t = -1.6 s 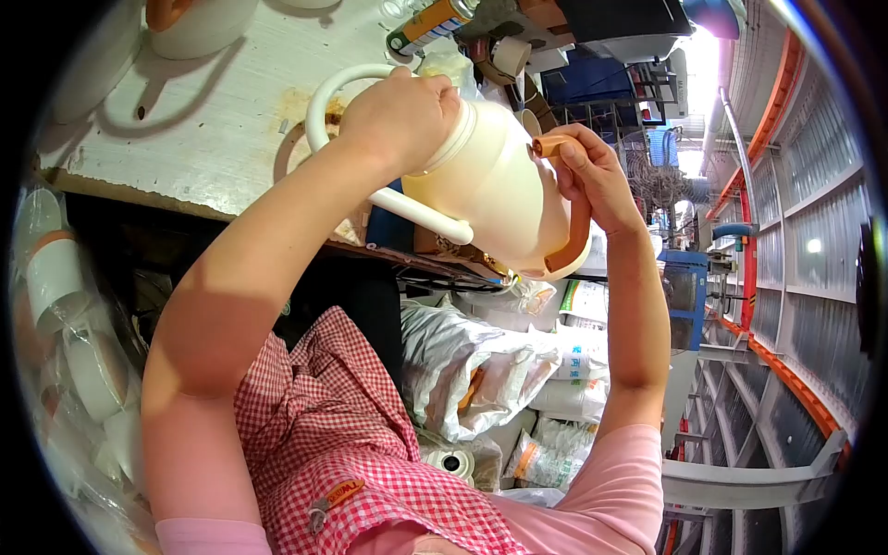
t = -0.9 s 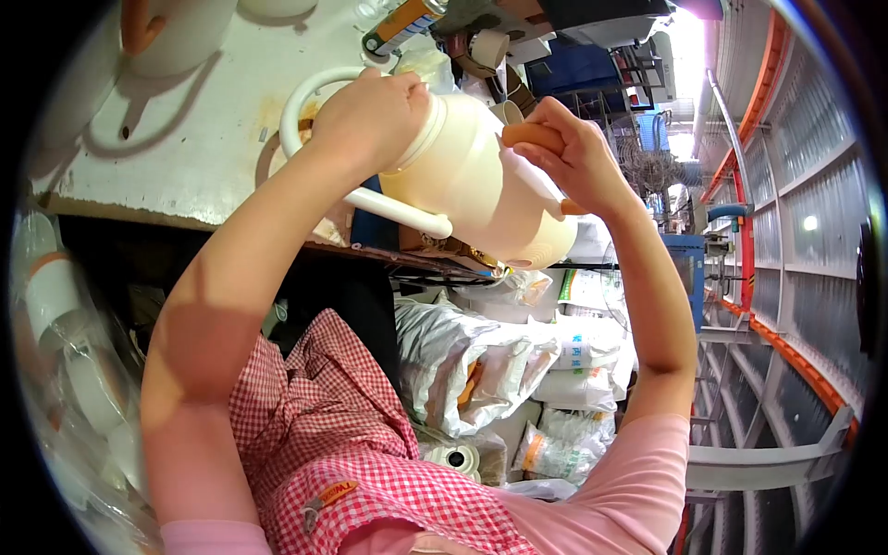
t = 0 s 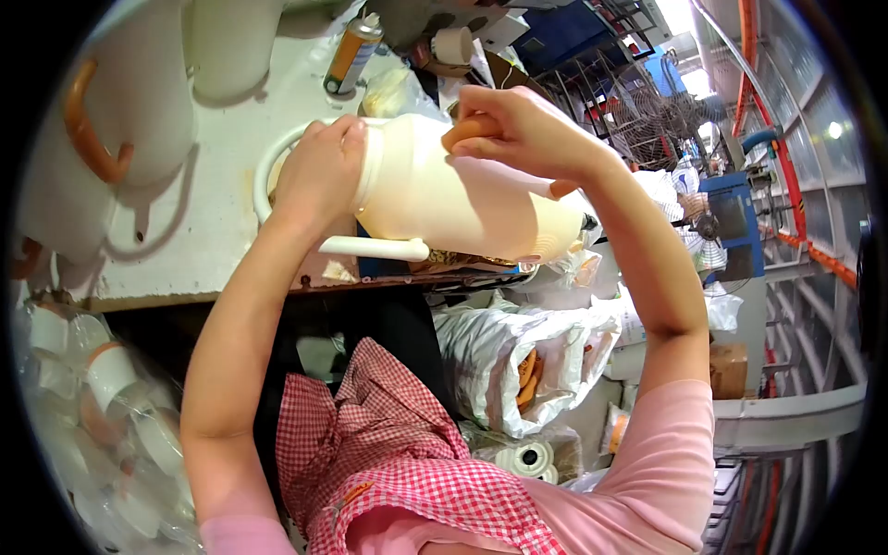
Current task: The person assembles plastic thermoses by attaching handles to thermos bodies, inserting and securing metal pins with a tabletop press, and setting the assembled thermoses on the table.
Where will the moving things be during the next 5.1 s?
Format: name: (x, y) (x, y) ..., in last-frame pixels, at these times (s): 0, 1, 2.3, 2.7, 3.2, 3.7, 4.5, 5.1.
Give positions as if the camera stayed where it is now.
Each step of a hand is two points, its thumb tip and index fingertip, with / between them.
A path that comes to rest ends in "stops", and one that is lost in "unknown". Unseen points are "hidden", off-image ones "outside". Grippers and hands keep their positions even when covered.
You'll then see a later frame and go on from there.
white plastic thermos body: (465, 191) (506, 198) (310, 251) (308, 253) (310, 254) (314, 255) (311, 253) (426, 166)
orange plastic handle: (488, 133) (542, 127) (221, 178) (230, 185) (233, 181) (239, 189) (233, 190) (396, 77)
left hand: (356, 126)/(356, 129) (527, 140)/(493, 125) (181, 233)/(168, 246) (189, 232)/(172, 242) (191, 230)/(177, 240) (195, 235)/(176, 243) (192, 239)/(173, 242) (360, 93)/(327, 86)
right hand: (461, 149)/(484, 127) (577, 203)/(564, 197) (461, 146)/(471, 137) (450, 145)/(462, 135) (450, 153)/(461, 138) (423, 228)/(419, 222) (464, 157)/(469, 154) (487, 194)/(471, 171)

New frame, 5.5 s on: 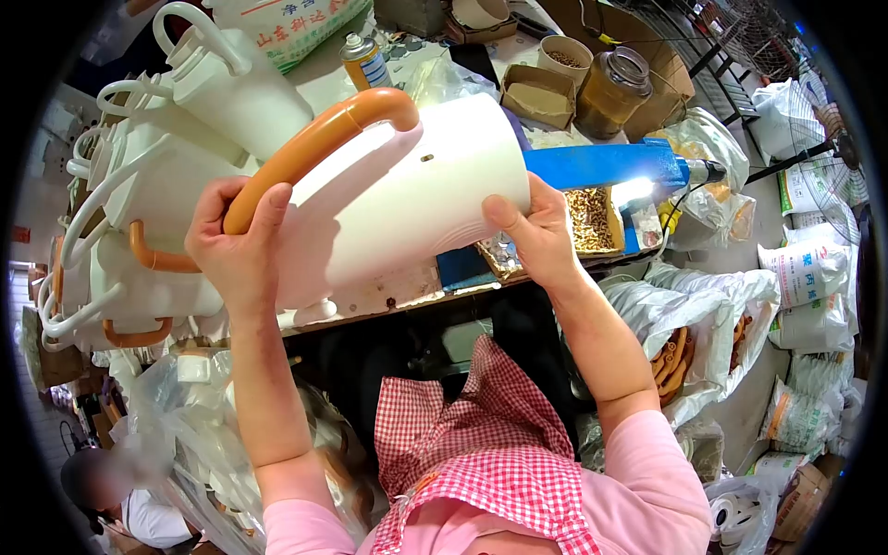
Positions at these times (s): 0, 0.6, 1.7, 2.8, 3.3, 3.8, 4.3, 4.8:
white plastic thermos body: (395, 198) (409, 221) (477, 239) (476, 239) (391, 291) (635, 502) (571, 457) (541, 470)
orange plastic handle: (316, 139) (335, 134) (430, 144) (433, 154) (307, 232) (594, 527) (492, 462) (483, 465)
white round thermos base cap: hidden hidden hidden hidden hidden hidden (743, 358) (614, 344)
left hand: (277, 181)/(258, 190) (295, 162)/(284, 185) (408, 143)/(390, 156) (400, 160)/(402, 151) (311, 225)/(303, 200) (560, 490)/(551, 465) (481, 459)/(481, 433) (476, 468)/(480, 428)
right hand: (488, 201)/(477, 172) (490, 187)/(471, 180) (496, 185)/(475, 179) (476, 208)/(476, 197) (717, 390)/(727, 386) (714, 505)/(722, 504) (730, 412)/(751, 390) (613, 425)/(632, 375)

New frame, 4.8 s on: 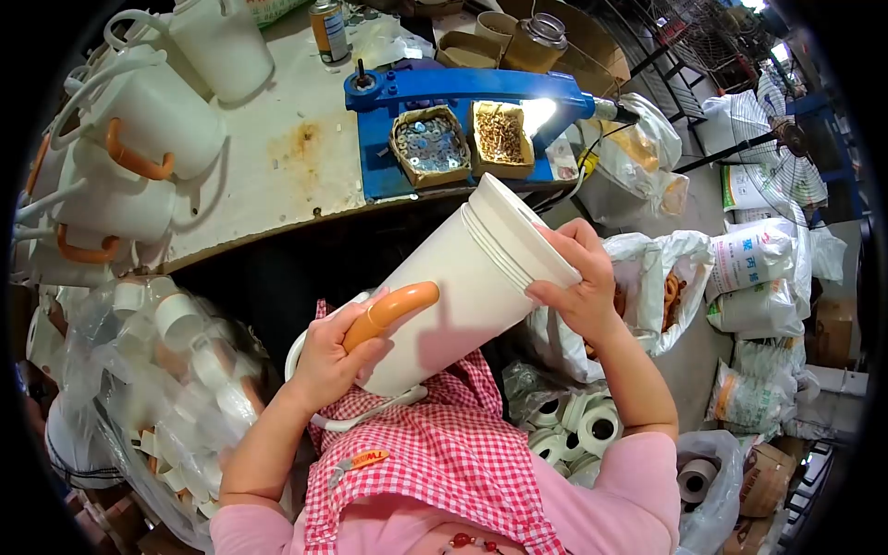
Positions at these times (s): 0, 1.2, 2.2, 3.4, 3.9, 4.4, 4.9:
white plastic thermos body: (444, 302) (414, 289) (84, 226) (105, 222) stops
orange plastic handle: (384, 311) (377, 332) (96, 223) (110, 228) stops
white plastic thermos body: (225, 49) (225, 49) (225, 49) (382, 354) (384, 338) (381, 325) (384, 312)
white round thermos base cap: (524, 236) (537, 235) (161, 240) (170, 239) stops
left hand: (383, 343)/(387, 298) (386, 367)/(373, 306) (128, 233)/(128, 229) (349, 400)/(339, 337) (310, 403)/(279, 309) (293, 381)/(263, 300) (298, 365)/(265, 293)
right hand: (526, 291)/(535, 228) (528, 156)/(490, 158) (302, 91)/(291, 92) (252, 305)/(273, 287) (495, 135)/(492, 130) (493, 129)/(493, 125) (363, 53)/(361, 52)

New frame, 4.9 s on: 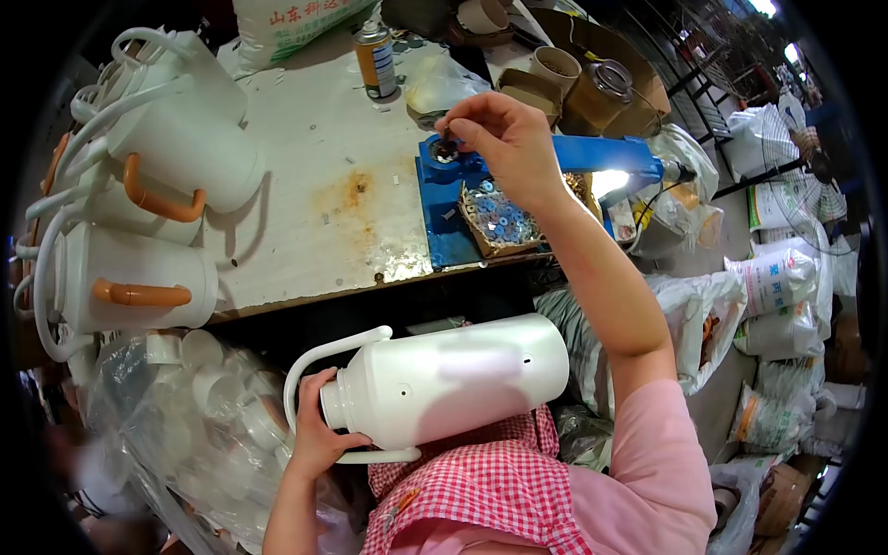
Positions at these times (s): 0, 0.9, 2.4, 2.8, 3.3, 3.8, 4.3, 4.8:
white plastic thermos body: (451, 380) (461, 376) (412, 379) (397, 364) (312, 225) (478, 156) (494, 154) (500, 159)
left hand: (372, 442)/(332, 372) (374, 426)/(335, 369) (306, 412)/(295, 379) (271, 400)/(270, 376) (181, 329)/(181, 301) (319, 151)/(330, 137) (350, 153)/(356, 139) (357, 151)/(368, 138)
right hand: (451, 121)/(447, 117) (491, 91)/(485, 75) (463, 123)/(462, 117) (467, 128)/(467, 128) (407, 197)/(400, 177) (599, 176)/(604, 161) (616, 185)/(618, 172) (617, 187)/(619, 171)

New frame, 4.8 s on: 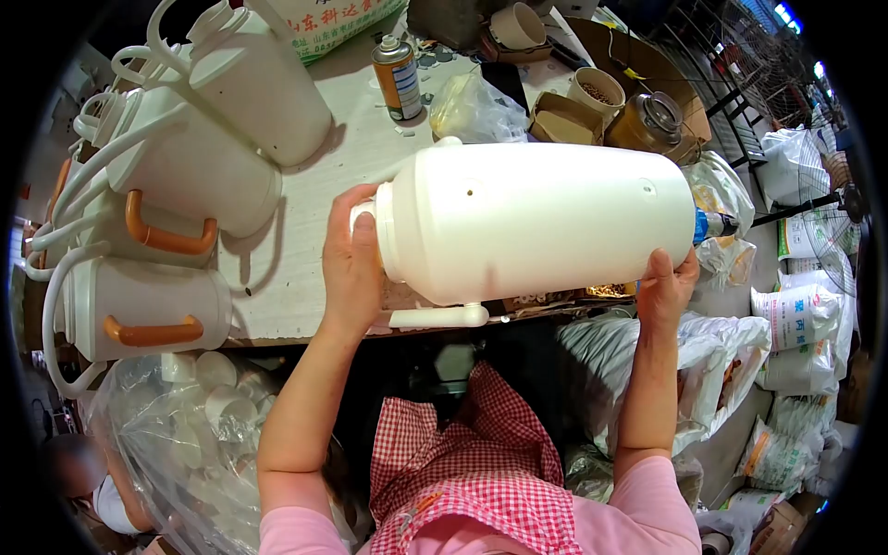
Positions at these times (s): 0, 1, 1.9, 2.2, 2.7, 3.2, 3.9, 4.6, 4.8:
white plastic thermos body: (530, 222) (532, 200) (510, 188) (559, 256) (565, 256) (524, 263) (465, 287) (512, 256) (515, 250)
orange plastic handle: hidden hidden (721, 408) (529, 460) (531, 452) (570, 192) (548, 197) (514, 153) (508, 156)
left hand: (363, 212)/(379, 188) (475, 204)/(459, 137) (428, 181)/(423, 125) (514, 259)/(476, 178) (539, 257)/(511, 183) (500, 254)/(461, 165) (461, 277)/(422, 195) (490, 238)/(456, 163) (489, 236)/(458, 163)
right hand: (658, 255)/(661, 233) (661, 387)/(664, 390) (718, 397)/(733, 407) (554, 420)/(560, 422) (560, 450)/(518, 444) (542, 192)/(561, 208) (496, 137)/(531, 183) (491, 184)/(516, 158) (482, 191)/(505, 160)

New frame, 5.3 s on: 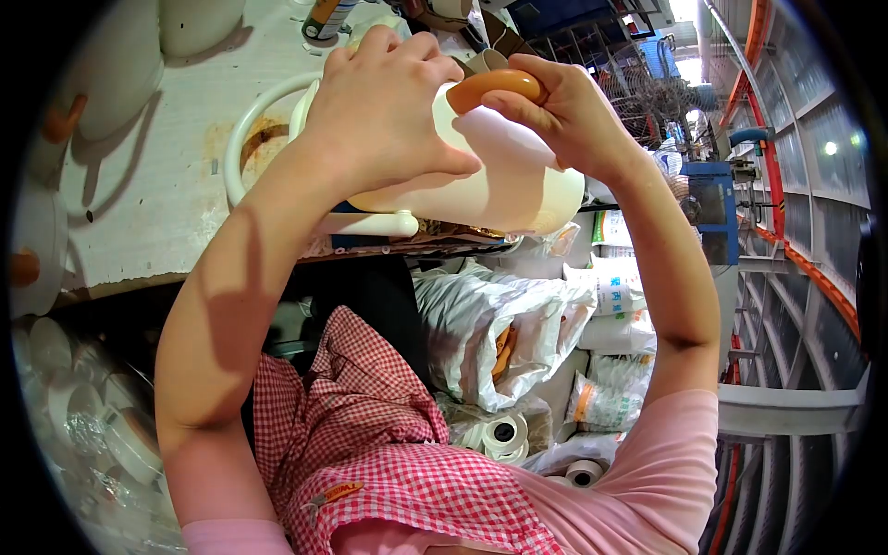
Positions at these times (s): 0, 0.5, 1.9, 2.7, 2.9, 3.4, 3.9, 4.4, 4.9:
white plastic thermos body: (479, 169) (503, 178) (268, 219) (271, 250) (269, 248) (270, 246) (270, 240) (269, 242) (256, 189)
orange plastic handle: (511, 87) (543, 108) (176, 133) (191, 212) (189, 209) (190, 204) (197, 194) (193, 206) (115, 124)
left hand: (448, 150)/(446, 77) (449, 160)/(461, 86) (86, 181)/(98, 206) (123, 258)/(109, 257) (124, 250)/(111, 250) (111, 244)/(107, 249) (109, 244)/(105, 243) (123, 256)/(112, 255) (61, 237)/(43, 230)
right hand: (485, 102)/(491, 92) (646, 140)/(643, 133) (465, 204)/(463, 199) (470, 103)/(472, 82) (473, 102)/(472, 76) (492, 170)/(492, 153) (421, 190)/(421, 186) (474, 115)/(488, 108) (394, 207)/(376, 186)

